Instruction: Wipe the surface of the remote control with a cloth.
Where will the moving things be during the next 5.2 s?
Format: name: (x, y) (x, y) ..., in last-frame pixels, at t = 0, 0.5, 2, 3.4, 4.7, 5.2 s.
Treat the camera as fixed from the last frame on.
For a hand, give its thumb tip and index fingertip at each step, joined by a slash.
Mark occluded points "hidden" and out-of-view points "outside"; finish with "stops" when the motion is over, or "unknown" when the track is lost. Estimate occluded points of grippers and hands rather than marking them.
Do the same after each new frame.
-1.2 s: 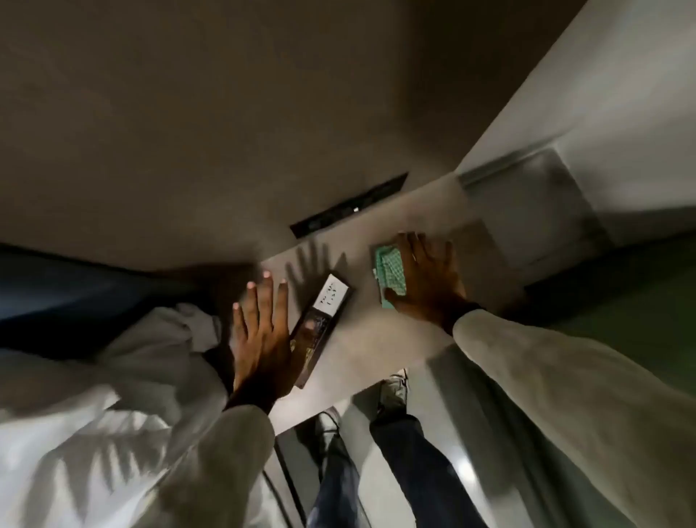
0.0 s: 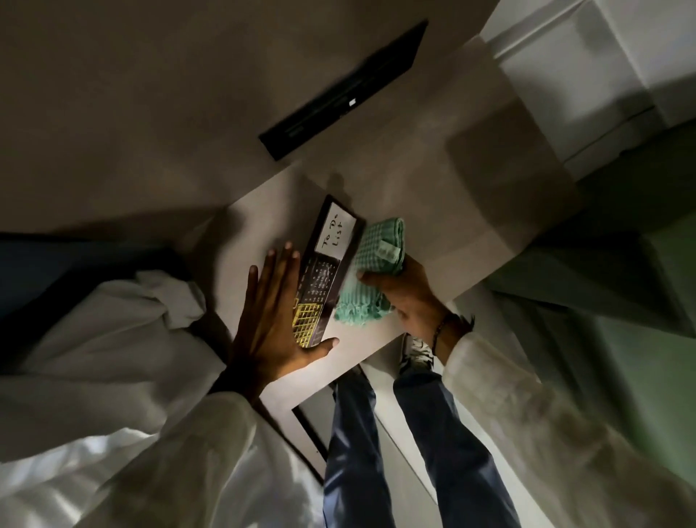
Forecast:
green checked cloth: (372, 270) (344, 279) (334, 265) (339, 260) (336, 260) (333, 256)
long dark remote-like calendar with To Do List label: (323, 274) (320, 278) (316, 268) (316, 263) (312, 262) (310, 262)
right hand: (357, 279)/(370, 256) (327, 287)/(339, 270) (324, 268)/(330, 268) (331, 267)/(333, 268) (332, 267)/(330, 267) (326, 260)/(327, 255)

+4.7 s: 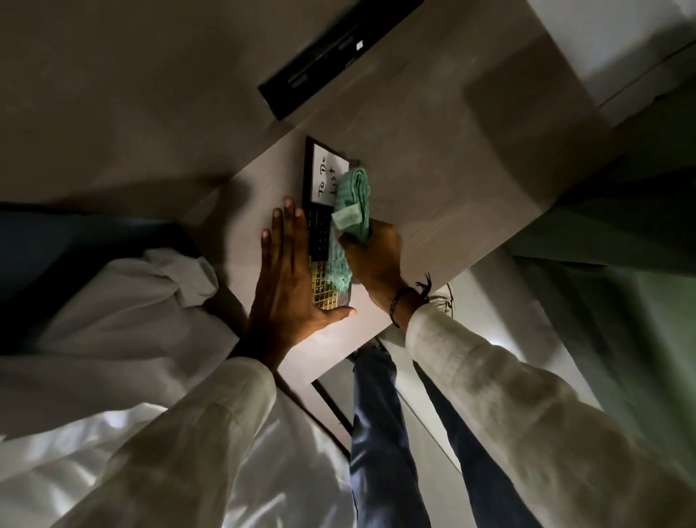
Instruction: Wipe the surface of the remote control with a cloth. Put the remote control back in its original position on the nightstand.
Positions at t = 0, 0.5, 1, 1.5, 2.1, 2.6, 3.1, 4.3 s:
green checked cloth: (348, 225) (344, 220) (345, 229) (345, 217) (366, 220) (409, 157) (424, 147) (424, 147)
long dark remote-like calendar with To Do List label: (323, 228) (321, 227) (321, 225) (319, 223) (322, 228) (297, 232) (315, 228) (274, 192)
left hand: (357, 306)/(292, 214) (356, 308)/(293, 215) (357, 305)/(290, 214) (356, 300)/(287, 213) (348, 302)/(280, 216) (331, 313)/(256, 225) (260, 286)/(300, 299) (177, 203)/(215, 201)
right hand: (344, 233)/(342, 234) (338, 226)/(338, 222) (343, 235)/(340, 237) (342, 221)/(339, 215) (365, 228)/(362, 221) (366, 189)/(390, 146) (294, 127)/(315, 173) (311, 108)/(319, 140)

